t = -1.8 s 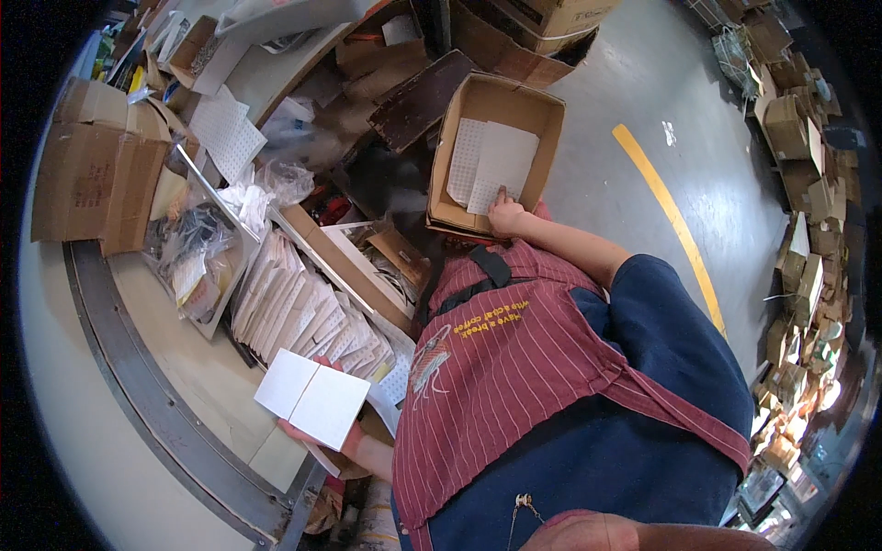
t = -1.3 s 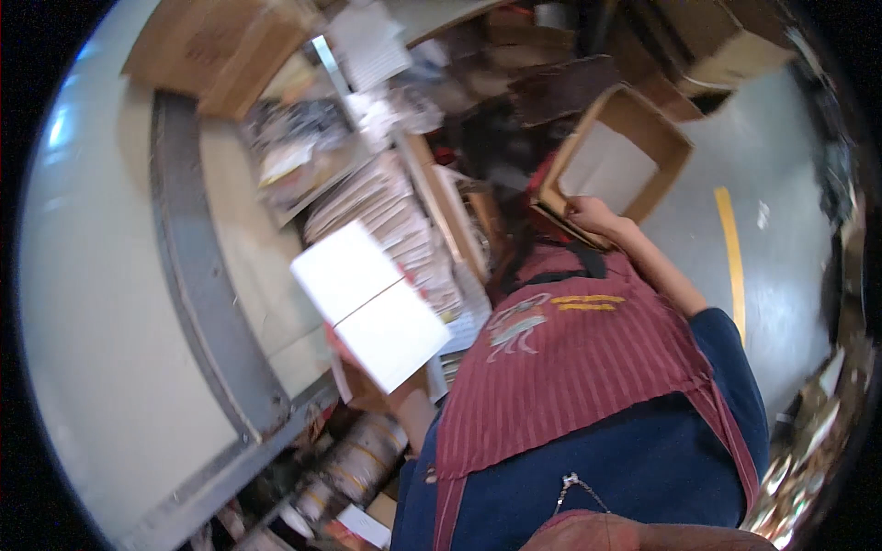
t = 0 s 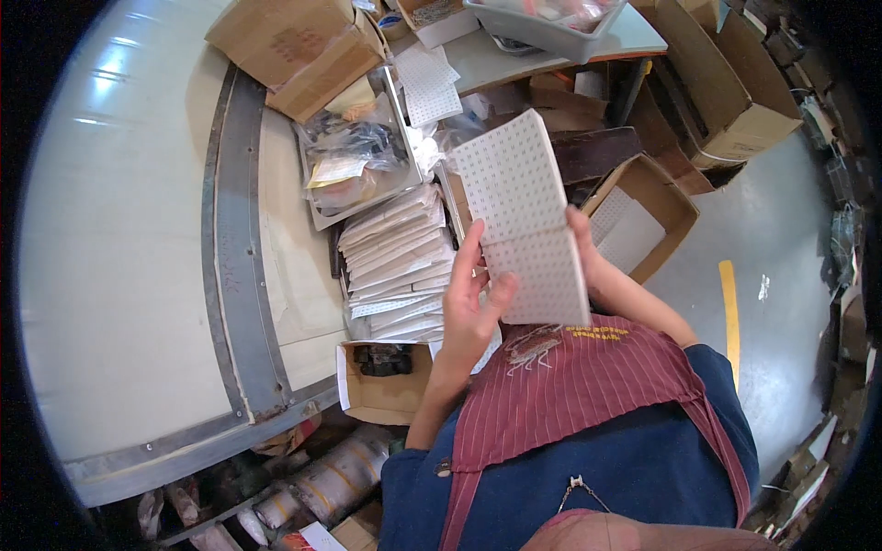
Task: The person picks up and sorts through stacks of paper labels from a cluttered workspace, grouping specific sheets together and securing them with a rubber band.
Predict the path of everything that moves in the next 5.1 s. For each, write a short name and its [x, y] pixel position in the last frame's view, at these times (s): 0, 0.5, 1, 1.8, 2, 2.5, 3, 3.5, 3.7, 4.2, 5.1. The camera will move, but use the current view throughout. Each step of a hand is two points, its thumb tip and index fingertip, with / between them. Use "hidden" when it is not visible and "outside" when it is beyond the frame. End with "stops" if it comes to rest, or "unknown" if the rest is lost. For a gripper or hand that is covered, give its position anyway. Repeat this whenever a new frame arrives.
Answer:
left hand: [521, 282]/[481, 224] [510, 282]/[497, 236] [507, 269]/[496, 238] [554, 275]/[536, 264] [547, 270]/[531, 262] [569, 291]/[542, 245] [570, 295]/[541, 237] [546, 281]/[534, 240] [542, 279]/[529, 241] [527, 279]/[519, 254] [560, 300]/[552, 287]
right hand: [568, 209]/[493, 206] [588, 180]/[525, 175] [578, 177]/[520, 171] [547, 197]/[496, 221] [550, 194]/[498, 212] [549, 191]/[500, 211] [544, 192]/[497, 212] [546, 192]/[499, 212] [547, 193]/[499, 211] [545, 194]/[499, 210] [553, 191]/[491, 205]

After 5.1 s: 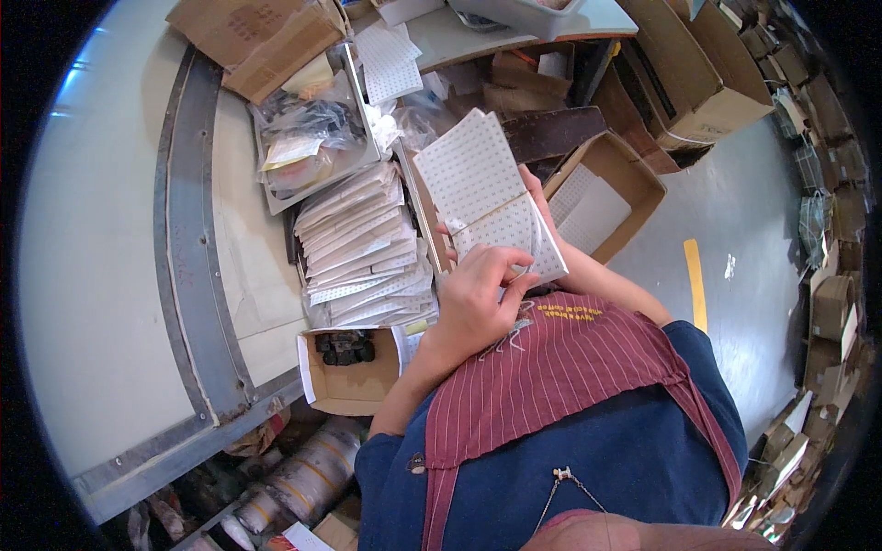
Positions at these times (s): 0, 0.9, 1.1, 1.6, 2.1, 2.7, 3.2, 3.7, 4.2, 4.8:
rubber-banded stack of label sheets: [492, 207] [521, 184] [519, 183] [546, 171] [610, 194] [656, 164] [680, 177] [575, 183] [498, 191] [486, 273]
single white label sheet: [487, 207] [514, 187] [512, 183] [537, 198] [564, 205] [524, 238] [586, 217] [594, 202] stops
left hand: [529, 277]/[520, 263] [529, 267]/[533, 247] [528, 266]/[530, 257] [537, 300]/[540, 296] [519, 309]/[527, 303] [493, 239]/[493, 237] [578, 255]/[584, 230] [509, 200]/[512, 186] [459, 211]/[458, 190] [459, 275]/[458, 248]
right hand: [519, 164]/[454, 180] [573, 147]/[484, 146] [569, 147]/[480, 153] [591, 138]/[509, 138] [642, 138]/[565, 117] [716, 166]/[654, 113] [733, 183]/[682, 125] [688, 158]/[640, 116] [564, 167]/[578, 108] [520, 248]/[516, 223]

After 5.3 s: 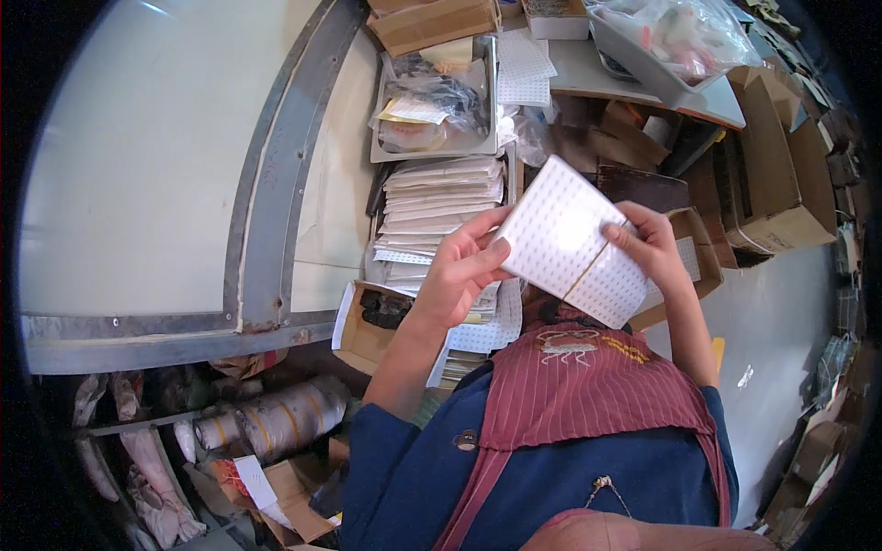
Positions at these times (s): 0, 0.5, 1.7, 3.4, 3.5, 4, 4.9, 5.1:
rubber-banded stack of label sheets: [575, 244] [510, 258] [530, 270] [431, 207] [431, 210] [445, 206] [426, 207] [425, 208]
left hand: [512, 243]/[527, 219] [487, 256]/[505, 251] [452, 224]/[443, 170] [444, 185]/[427, 149] [445, 186]/[428, 150] [423, 193]/[421, 195] [440, 241]/[439, 231] [438, 241]/[439, 232]
right hand: [602, 233]/[596, 222] [547, 315]/[541, 243] [591, 273]/[570, 255] [452, 217]/[449, 200] [461, 219]/[458, 205] [460, 212]/[451, 201] stops

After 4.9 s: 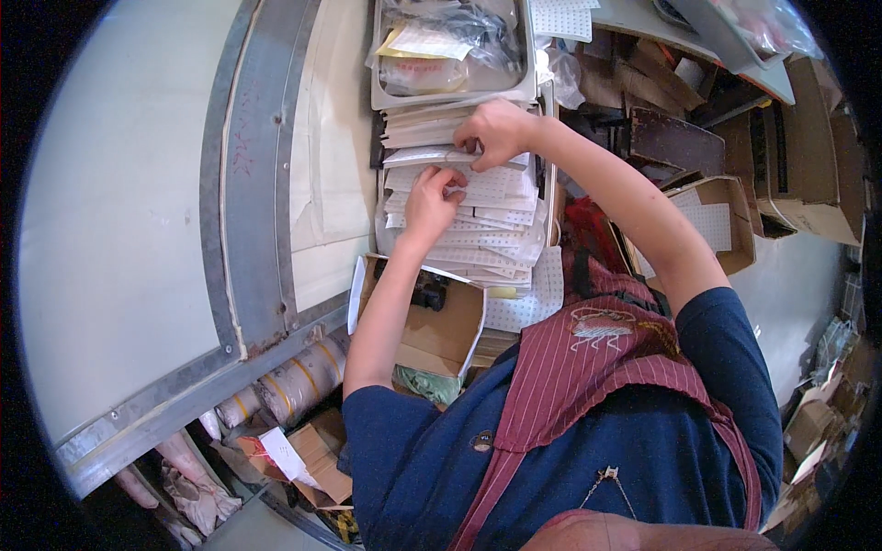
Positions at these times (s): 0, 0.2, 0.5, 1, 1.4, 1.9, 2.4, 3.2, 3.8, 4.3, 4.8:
left hand: [461, 194]/[460, 184] [458, 195]/[459, 184] [463, 194]/[464, 183] [458, 190]/[457, 185] [457, 195]/[462, 186] [457, 197]/[460, 189] [459, 198]/[460, 190] [455, 195]/[457, 188] [443, 188]/[441, 185] [447, 188]/[445, 185] [456, 190]/[451, 188]

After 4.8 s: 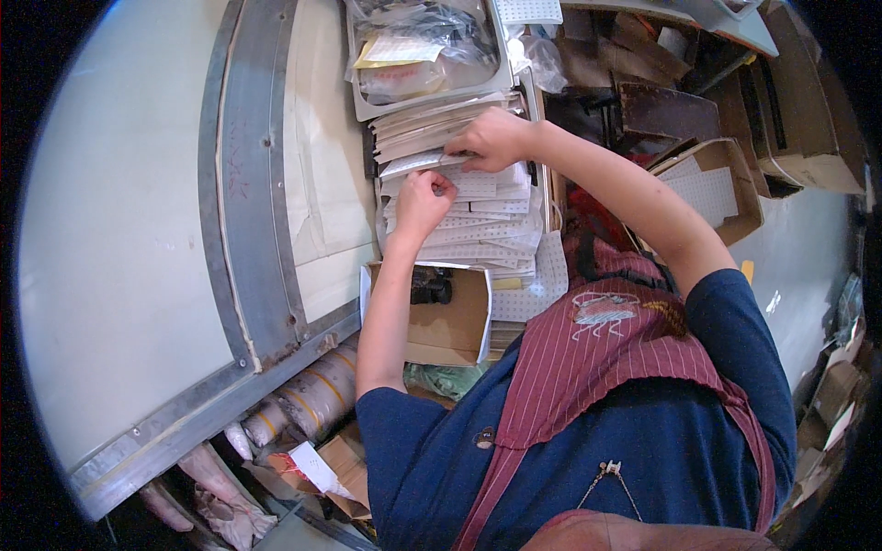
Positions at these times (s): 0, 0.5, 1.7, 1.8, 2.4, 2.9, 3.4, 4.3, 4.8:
left hand: [451, 189]/[445, 188] [450, 191]/[445, 190] [451, 190]/[443, 189] [452, 191]/[444, 189] [453, 192]/[444, 188] [454, 193]/[443, 191] [397, 197]/[397, 203] [446, 197]/[438, 196] [462, 181]/[458, 182]
right hand: [468, 171]/[453, 154] [467, 173]/[455, 155] [467, 175]/[455, 154] [468, 176]/[459, 155] [471, 175]/[460, 155] [472, 174]/[461, 155] [471, 171]/[463, 155] [484, 149]/[469, 152] [480, 148]/[464, 154]

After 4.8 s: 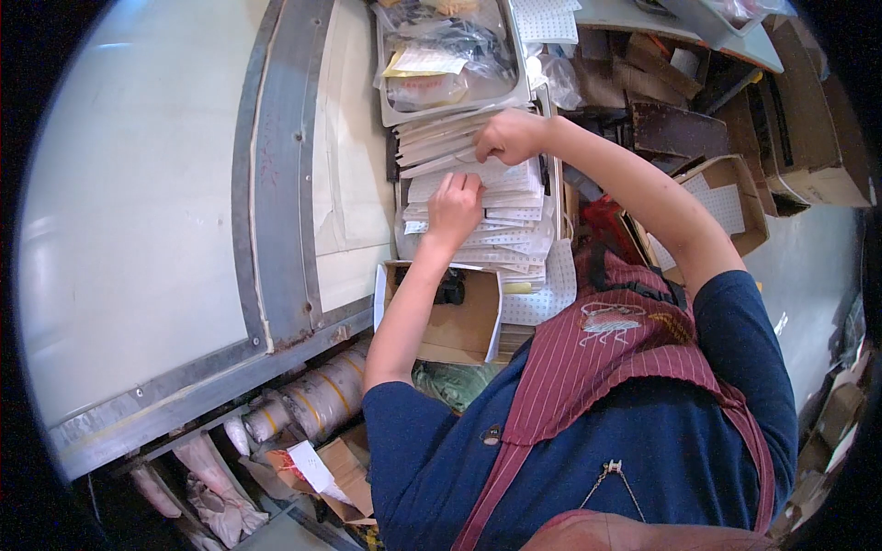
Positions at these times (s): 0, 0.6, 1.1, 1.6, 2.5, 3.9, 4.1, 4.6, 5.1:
rubber-banded stack of label sheets: [455, 158] [478, 154] hidden hidden hidden hidden hidden hidden hidden
single white label sheet: [719, 209] [719, 209] [719, 209] [719, 209] [709, 219] [771, 185] [846, 205] hidden hidden
loose white label sheets: [695, 186] [695, 186] [695, 186] [695, 186] [672, 229] [746, 228] [821, 240] hidden hidden
left hand: [481, 188]/[477, 188] [447, 165]/[448, 187] [582, 210]/[571, 223] [642, 294]/[622, 295] [658, 222]/[650, 200] [709, 197]/[704, 185] [798, 208]/[797, 197] unknown
right hand: [499, 157]/[484, 162] [616, 171]/[605, 168] [691, 264]/[692, 251] [692, 347]/[698, 337] [669, 411]/[680, 409] [735, 372]/[732, 371] [754, 355]/[751, 353] unknown

